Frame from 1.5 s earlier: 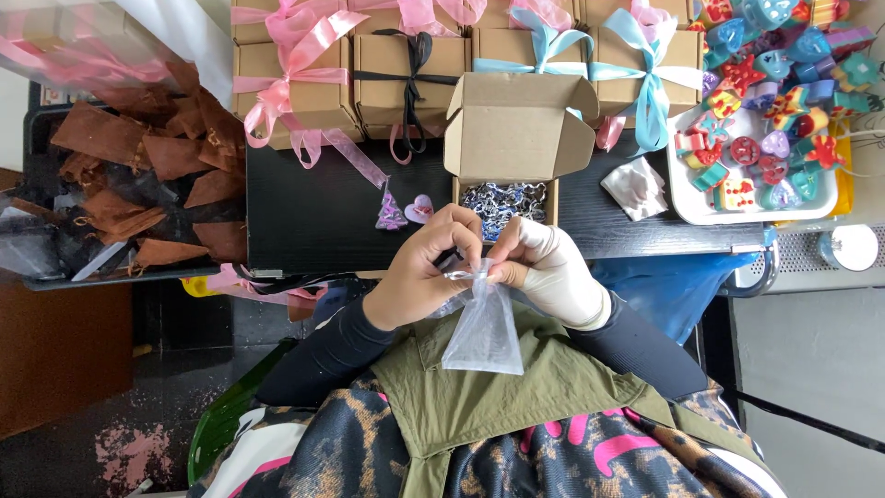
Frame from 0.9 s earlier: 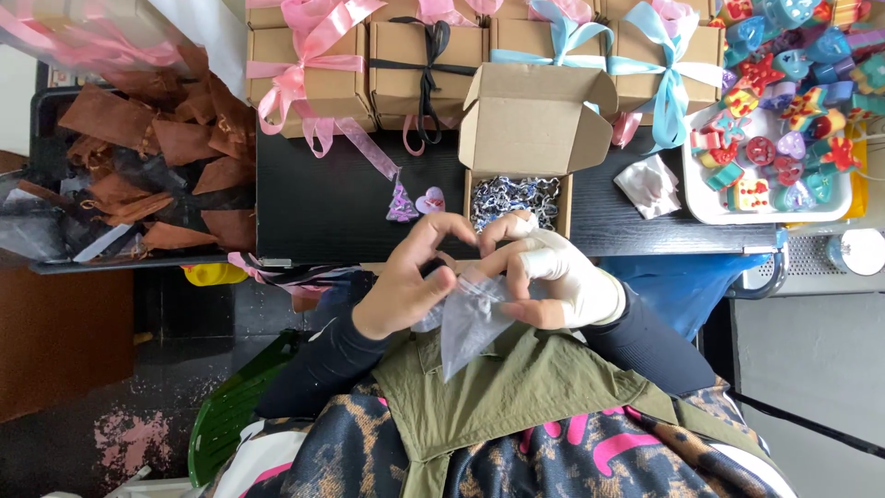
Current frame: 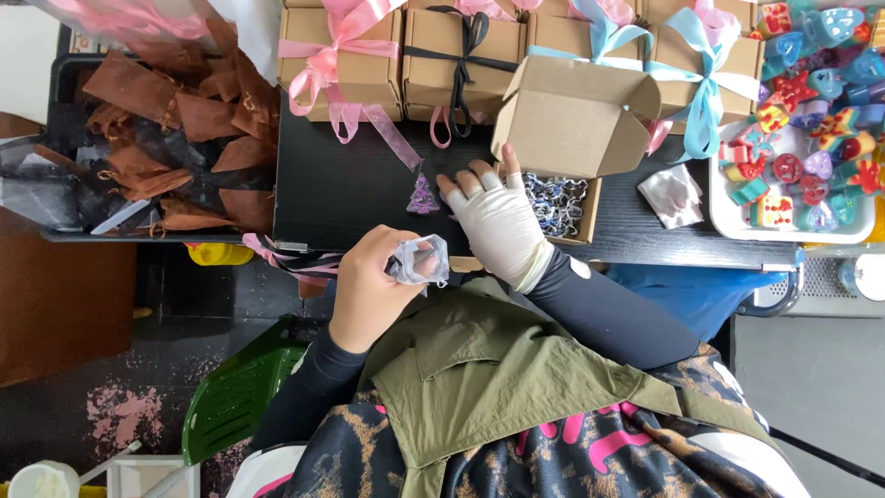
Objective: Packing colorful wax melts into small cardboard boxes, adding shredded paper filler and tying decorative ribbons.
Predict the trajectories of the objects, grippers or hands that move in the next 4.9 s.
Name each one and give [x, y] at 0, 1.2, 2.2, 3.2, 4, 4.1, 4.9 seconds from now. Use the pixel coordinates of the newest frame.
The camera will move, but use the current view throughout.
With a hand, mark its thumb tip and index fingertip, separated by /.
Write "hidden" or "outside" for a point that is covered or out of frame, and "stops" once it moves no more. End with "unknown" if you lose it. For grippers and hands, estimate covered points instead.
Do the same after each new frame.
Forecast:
sheer white organza pouch: [419, 261] [490, 267] [496, 300] [505, 288] [532, 244] [532, 243] [511, 187]
lilac and pink heart wax melt: hidden [496, 262] [491, 310] [500, 288] [531, 261] [533, 258] [525, 218]
sheer white organza pouch: hidden hidden [456, 323] [460, 307] [483, 318] [485, 315] hidden
left hand: [433, 262]/[421, 244] [502, 293]/[496, 256] [491, 263]/[508, 269] [449, 216]/[492, 210] [507, 252]/[531, 253] [511, 253]/[530, 245] [486, 245]/[505, 236]
right hand: [463, 214]/[444, 174] [494, 308]/[490, 249] [521, 295]/[524, 276] [577, 333]/[562, 333] [547, 258]/[581, 205] [538, 260]/[564, 205] [511, 199]/[524, 164]

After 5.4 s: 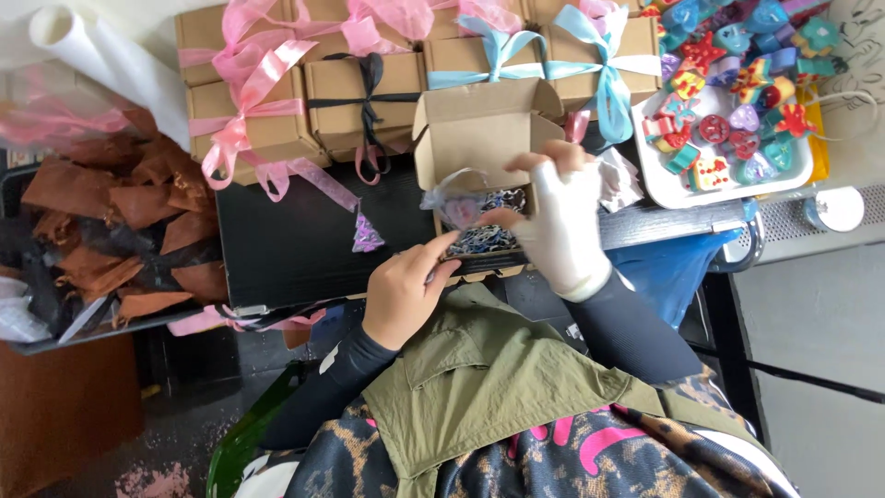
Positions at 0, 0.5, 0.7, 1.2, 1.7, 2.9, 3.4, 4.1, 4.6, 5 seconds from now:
sheer white organza pouch: hidden hidden hidden hidden hidden [436, 336] [455, 359] hidden hidden hidden
purple dotted heart wax melt: [744, 118] [744, 118] [744, 118] hidden hidden [572, 273] [508, 292] [488, 286] [450, 269] [485, 290]
crumpled white wipe: [618, 180] [595, 178] hidden hidden hidden hidden [562, 265] [532, 286] [521, 285] [512, 284]
left hand: [455, 263]/[457, 238] [441, 254]/[442, 244] [442, 255]/[445, 248] [446, 263]/[450, 252] [443, 259]/[446, 249] [483, 272]/[490, 259] [495, 310]/[527, 272] [496, 310]/[482, 231] [459, 272]/[447, 237] [483, 299]/[486, 267]
right hand: [487, 219]/[515, 164] [596, 189]/[605, 168] [683, 177]/[688, 175] [733, 113]/[765, 122] [731, 126]/[742, 132] [576, 306]/[574, 253] [525, 329]/[529, 252] [499, 300]/[502, 258] [514, 351]/[507, 352] [517, 299]/[481, 224]

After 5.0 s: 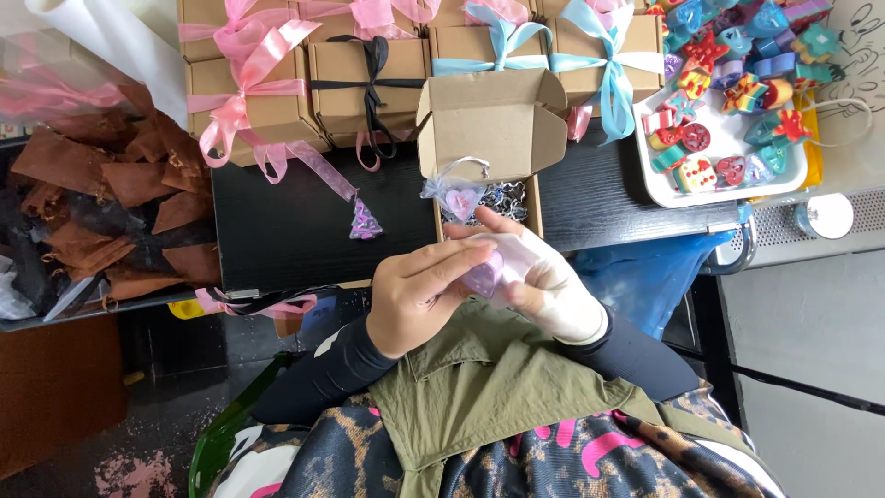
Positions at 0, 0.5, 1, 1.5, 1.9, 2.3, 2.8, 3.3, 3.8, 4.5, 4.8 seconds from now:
sheer white organza pouch: hidden hidden hidden [431, 315] [438, 299] [455, 287] [505, 253] [488, 236] [474, 250] [468, 297] [467, 299]
purple dotted heart wax melt: [483, 271] [492, 289] [467, 273] [449, 261] [406, 213] [410, 199] [462, 291] [476, 276] [528, 306] [527, 260] [523, 273]
crumpled white wipe: [513, 257] [520, 281] [651, 186] [621, 159] [614, 154] stops
left hand: [480, 281]/[485, 246] [490, 324]/[505, 266] [479, 298]/[473, 243] [461, 292]/[452, 233] [392, 238]/[420, 189] [396, 214]/[413, 178] [450, 316]/[468, 259] [485, 306]/[488, 247] [471, 305]/[478, 245] [454, 277]/[470, 227] [452, 277]/[463, 249]
right hand: [515, 279]/[480, 205] [507, 309]/[466, 241] [615, 193]/[658, 177] [552, 216]/[594, 171] [546, 229]/[559, 221] [482, 288]/[482, 283] [530, 247]/[532, 240] [525, 275]/[529, 256] [537, 333]/[523, 278] [535, 295]/[507, 241] [541, 301]/[508, 252]

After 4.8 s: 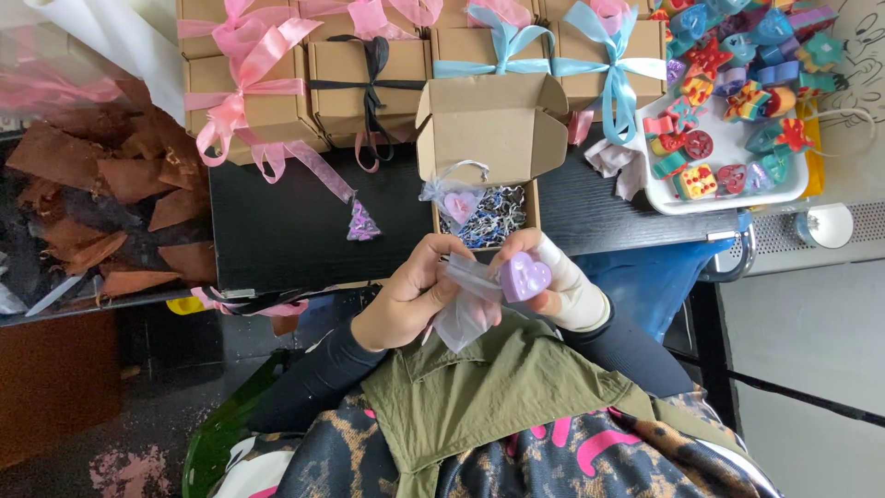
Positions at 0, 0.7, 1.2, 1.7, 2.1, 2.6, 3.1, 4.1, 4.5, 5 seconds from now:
sheer white organza pouch: [467, 302] [474, 268] [471, 280] [467, 273] [471, 272] [468, 273] [468, 268] [479, 287] [475, 277] [484, 296]
purple dotted heart wax melt: [524, 277] [507, 318] [492, 323] [511, 279] [507, 279] [501, 287] [481, 272] [475, 296] [461, 292] [474, 293]
left hand: [453, 280]/[465, 251] [470, 302]/[490, 236] [476, 305]/[483, 260] [465, 283]/[465, 246] [475, 286]/[477, 250] [459, 267]/[464, 241] [480, 286]/[477, 254] [465, 291]/[488, 277] [446, 232]/[487, 243] [456, 226]/[484, 237]
right hand: [542, 305]/[509, 255] [491, 329]/[500, 295] [490, 321]/[487, 301] [505, 308]/[516, 253] [500, 327]/[524, 265] [496, 326]/[501, 265] [483, 306]/[494, 252] [506, 288]/[513, 277] [509, 275]/[527, 258] [522, 315]/[523, 268]

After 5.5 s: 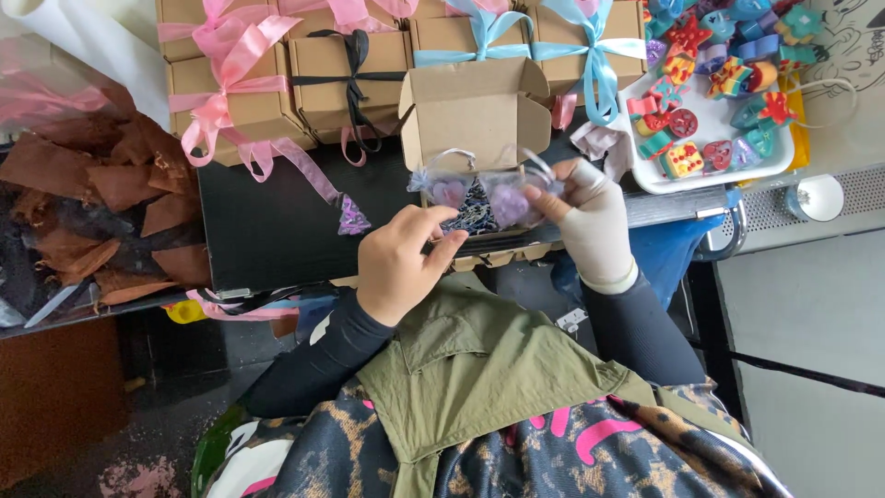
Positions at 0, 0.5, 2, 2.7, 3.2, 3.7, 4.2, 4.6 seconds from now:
sheer white organza pouch: [514, 198] [497, 185] [496, 176] stops
purple dotted heart wax melt: [507, 203] [492, 188] stops
purple tree-shaped wax melt: [351, 217] [351, 217] [351, 217] [471, 263] [522, 258] [499, 282] [501, 281] [524, 278]
sheer black organza pouch: hidden hidden hidden hidden [421, 252] [448, 229] [471, 243] [464, 288]
left hand: [461, 231]/[451, 207] [456, 248]/[458, 237] [379, 229]/[330, 183] [489, 297]/[484, 229] [438, 250]/[437, 183] [429, 236]/[401, 162] [448, 255]/[420, 218] [447, 257]/[447, 246]
right hand: [528, 194]/[539, 184] [509, 182]/[520, 171] [536, 185]/[552, 182] [494, 278]/[464, 235] [529, 283]/[518, 242] [502, 314]/[492, 273] [496, 314]/[493, 269] [546, 320]/[524, 281]

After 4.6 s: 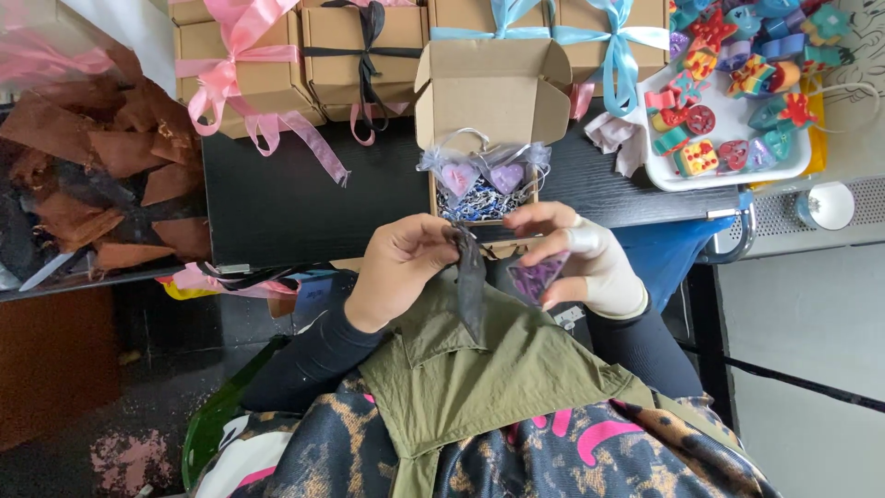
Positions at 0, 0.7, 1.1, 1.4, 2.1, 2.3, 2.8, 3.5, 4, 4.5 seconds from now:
purple tree-shaped wax melt: [535, 277] [516, 308] [503, 321] [507, 316] [520, 276] [507, 267] [498, 264] [483, 268] [473, 270] [460, 264]
sheer black organza pouch: [469, 284] [461, 290] [467, 279] [463, 287] [468, 261] [471, 266] [482, 270] [480, 256] [477, 253] [464, 256]
left hand: [453, 251]/[454, 240] [446, 256]/[444, 255] [475, 317]/[507, 237] [469, 336]/[505, 249] [466, 278]/[480, 219] [481, 281]/[477, 240] [493, 296]/[492, 246] [504, 301]/[491, 248] [468, 238]/[473, 240] [438, 217]/[474, 214]
right hand: [553, 320]/[532, 280] [530, 349]/[507, 302] [502, 352]/[483, 313] [505, 350]/[486, 311] [522, 302]/[540, 264] [504, 294]/[513, 255] [500, 279]/[487, 240] [502, 274]/[518, 258] [488, 274]/[508, 254] [491, 259]/[494, 245]

